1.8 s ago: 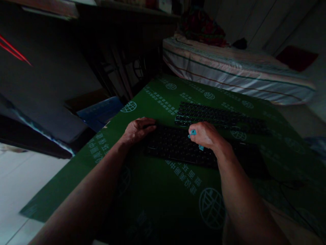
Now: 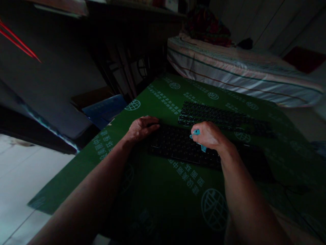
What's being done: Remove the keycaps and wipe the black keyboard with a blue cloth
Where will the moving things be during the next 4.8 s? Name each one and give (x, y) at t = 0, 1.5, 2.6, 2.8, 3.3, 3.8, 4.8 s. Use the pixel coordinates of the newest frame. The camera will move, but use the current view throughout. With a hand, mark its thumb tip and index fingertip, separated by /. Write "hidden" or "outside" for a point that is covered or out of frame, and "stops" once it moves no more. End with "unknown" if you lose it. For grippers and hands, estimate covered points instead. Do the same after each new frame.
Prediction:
small blue cloth: (197, 132) (196, 135) (196, 132) (203, 125) (202, 127) (202, 135) (202, 135)
right hand: (195, 137)/(191, 137) (198, 140)/(194, 140) (196, 135)/(193, 135) (198, 127)/(196, 127) (200, 132)/(197, 132) (198, 136)/(197, 137) (200, 136)/(198, 137)

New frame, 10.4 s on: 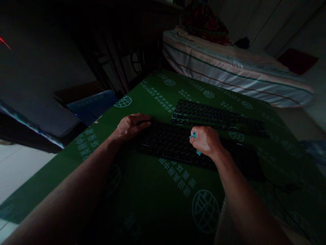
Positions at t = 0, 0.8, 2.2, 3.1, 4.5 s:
small blue cloth: (194, 135) (204, 129) (197, 135) (200, 135) (198, 137)
right hand: (193, 138)/(192, 138) (200, 131)/(198, 133) (196, 136)/(193, 136) (199, 137)/(197, 138) (200, 141)/(196, 140)

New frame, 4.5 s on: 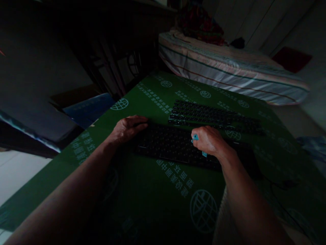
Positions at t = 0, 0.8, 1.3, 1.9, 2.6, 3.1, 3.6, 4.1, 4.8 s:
small blue cloth: (196, 137) (196, 135) (196, 135) (196, 136) (199, 131) (197, 133) (203, 130) (198, 134) (199, 134)
right hand: (197, 141)/(193, 141) (196, 138)/(193, 138) (196, 139)/(193, 139) (195, 139)/(193, 139) (197, 134)/(195, 134) (195, 137)/(193, 137) (199, 133)/(197, 133) (197, 137)/(193, 137) (197, 137)/(194, 136)

